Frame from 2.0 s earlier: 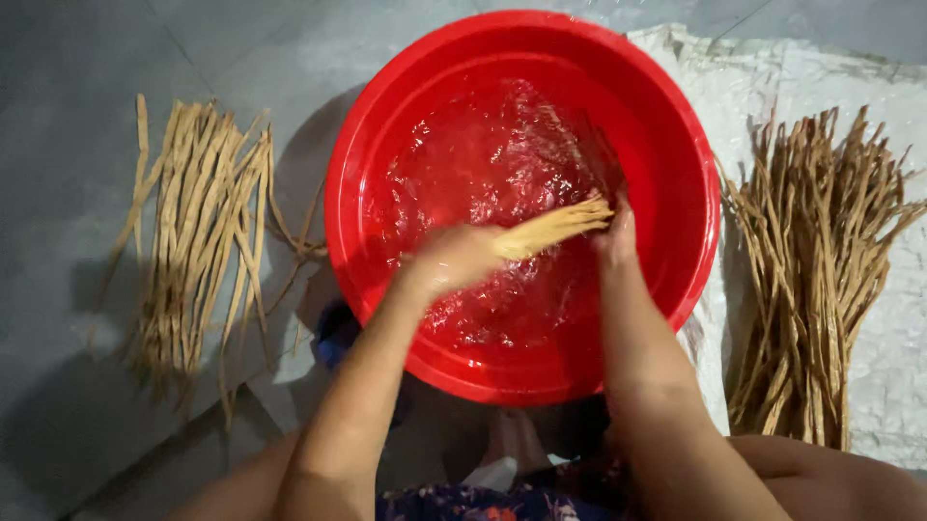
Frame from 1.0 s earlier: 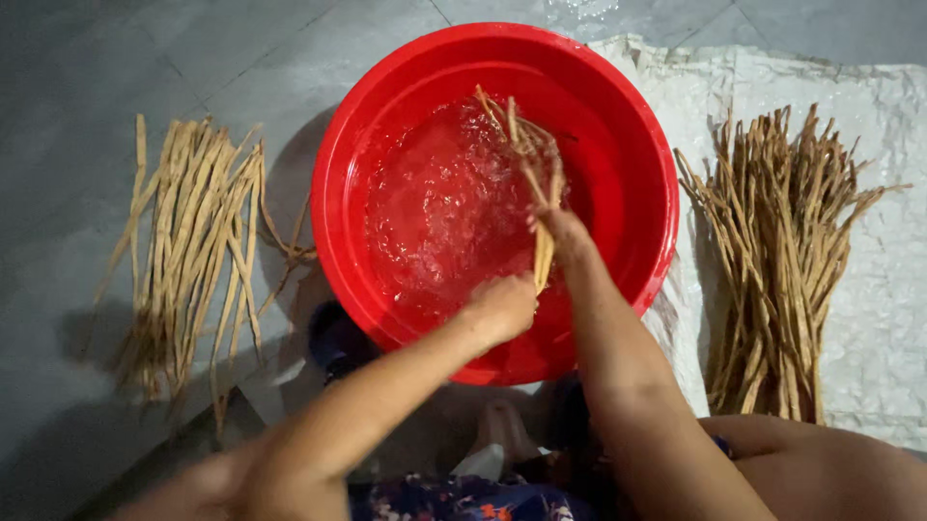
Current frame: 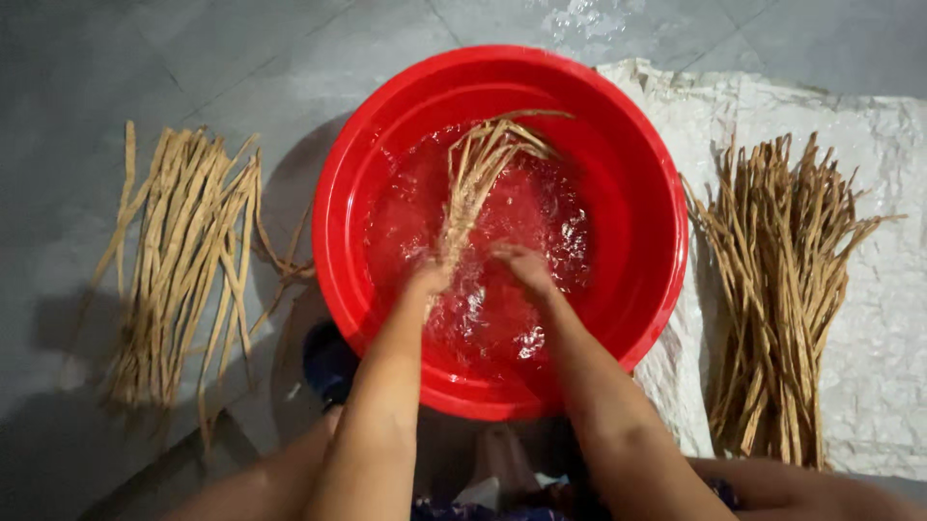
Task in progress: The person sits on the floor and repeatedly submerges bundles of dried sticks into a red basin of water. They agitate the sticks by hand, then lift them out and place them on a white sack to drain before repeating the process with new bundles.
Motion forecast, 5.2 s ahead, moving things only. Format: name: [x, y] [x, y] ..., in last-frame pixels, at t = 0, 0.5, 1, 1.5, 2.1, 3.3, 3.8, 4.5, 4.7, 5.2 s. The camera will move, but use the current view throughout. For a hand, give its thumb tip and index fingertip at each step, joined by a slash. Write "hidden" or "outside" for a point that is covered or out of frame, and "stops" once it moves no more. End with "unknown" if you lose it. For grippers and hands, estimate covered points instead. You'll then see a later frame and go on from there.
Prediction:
bundle of dried sticks: [465, 210] [460, 206] [480, 168] [504, 219] [617, 222] [600, 212] [508, 176] [526, 179] [522, 165] [532, 224]
left hand: [437, 271]/[435, 262] [481, 260]/[481, 265] [509, 162]/[516, 181] [555, 234]/[563, 236] [631, 321]/[611, 314] [478, 349]/[474, 329] [463, 311]/[454, 296] [502, 315]/[499, 293] [467, 275]/[452, 267] [466, 267]/[455, 266]
right hand: [503, 257]/[497, 251] [488, 241]/[479, 236] [611, 204]/[563, 190] [565, 261]/[541, 261] [594, 206]/[589, 213] [673, 195]/[663, 136] [556, 215]/[557, 190] [520, 262]/[520, 266] [501, 274]/[501, 279] [608, 262]/[621, 263]

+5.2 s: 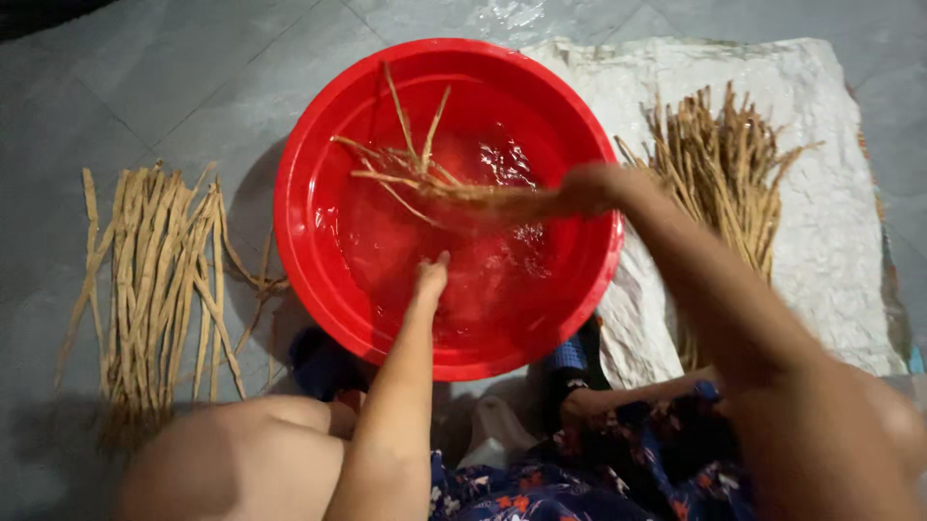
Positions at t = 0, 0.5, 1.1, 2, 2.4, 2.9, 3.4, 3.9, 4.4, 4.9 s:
bundle of dried sticks: [492, 198] [680, 156] [869, 196] [738, 216] hidden hidden hidden hidden hidden hidden
bundle of dried sticks: [139, 292] [139, 292] [139, 292] [139, 292] [139, 292] [139, 292] [132, 269] [156, 296] outside [267, 163]
left hand: [442, 253]/[432, 256] [458, 265]/[467, 267] [451, 281]/[447, 275] [448, 252]/[444, 241] [289, 200]/[287, 187] [160, 293]/[84, 285] [163, 292]/[71, 275] [177, 302]/[151, 303] [32, 238]/outside [363, 197]/[370, 191]
right hand: [562, 220]/[574, 221] [729, 176]/[755, 166] [855, 260]/[853, 262] [741, 235]/[770, 206] [505, 208]/[485, 173] [368, 353]/[352, 279] [403, 355]/[372, 285] [384, 351]/[358, 283] [356, 354]/[353, 285] [400, 259]/[406, 172]

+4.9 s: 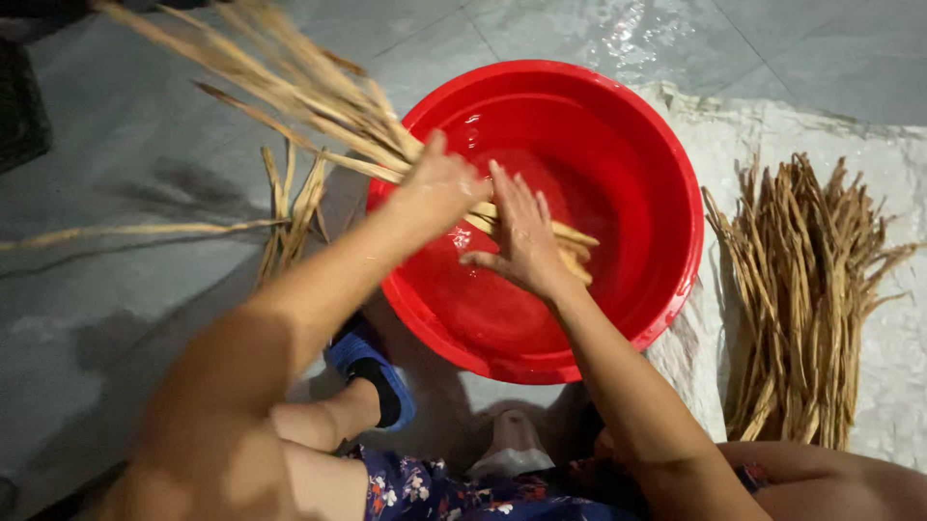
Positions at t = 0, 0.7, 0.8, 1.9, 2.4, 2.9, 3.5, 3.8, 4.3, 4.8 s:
bundle of dried sticks: [384, 145] [506, 193] [505, 195] [495, 192] [516, 206] [540, 199] [530, 208] [518, 205] [552, 236] [579, 296]
left hand: [456, 193]/[463, 188] [529, 246]/[511, 251] [528, 247]/[511, 255] [497, 221]/[520, 228] [517, 233]/[513, 239] [525, 225]/[544, 236] [522, 231]/[506, 237] [525, 249]/[506, 245] [535, 271]/[534, 265] [567, 315]/[557, 318]
right hand: [475, 257]/[503, 178] [509, 263]/[522, 253] [512, 274]/[521, 268] [504, 225]/[514, 210] [561, 226]/[557, 242] [540, 223]/[525, 229] [529, 257]/[526, 257] [505, 281]/[504, 288] [571, 214]/[582, 216] [566, 250]/[582, 244]

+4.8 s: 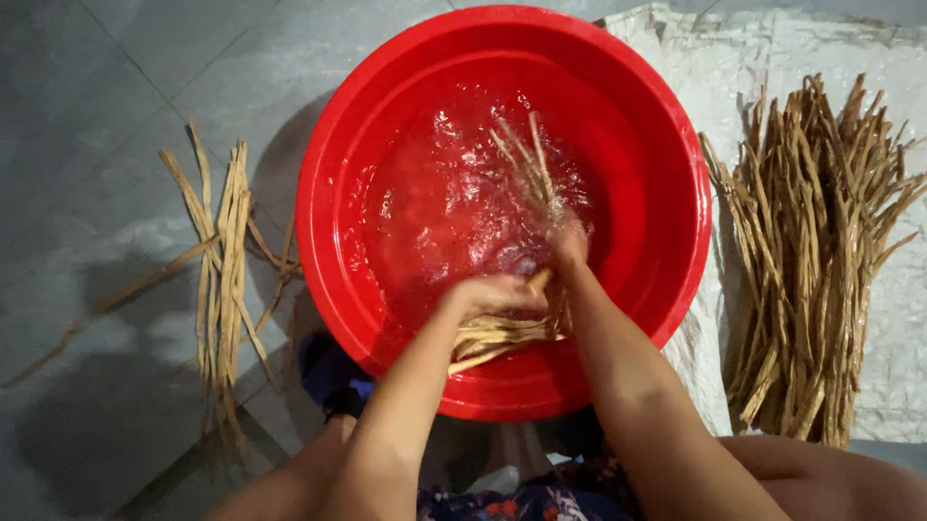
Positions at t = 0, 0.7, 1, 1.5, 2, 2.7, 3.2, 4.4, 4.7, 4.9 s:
bundle of dried sticks: [550, 268] [535, 271] [480, 239] [474, 232] [492, 247] [455, 227] [483, 208] [473, 180] [500, 192] [458, 194]
left hand: [540, 303]/[529, 298] [513, 286]/[490, 233] [454, 186]/[463, 192] [456, 186]/[485, 180] [472, 198]/[497, 199] [458, 180]/[458, 172] [458, 204]/[447, 212] [476, 180]/[473, 174] [478, 226]/[466, 232] [444, 233]/[466, 231]
right hand: [529, 221]/[547, 209] [518, 224]/[519, 225] [455, 215]/[461, 187] [458, 183]/[479, 163] [478, 190]/[498, 168] [472, 215]/[481, 213] [472, 211]/[485, 200] [475, 257]/[482, 241] [502, 230]/[501, 242] [460, 240]/[461, 227]

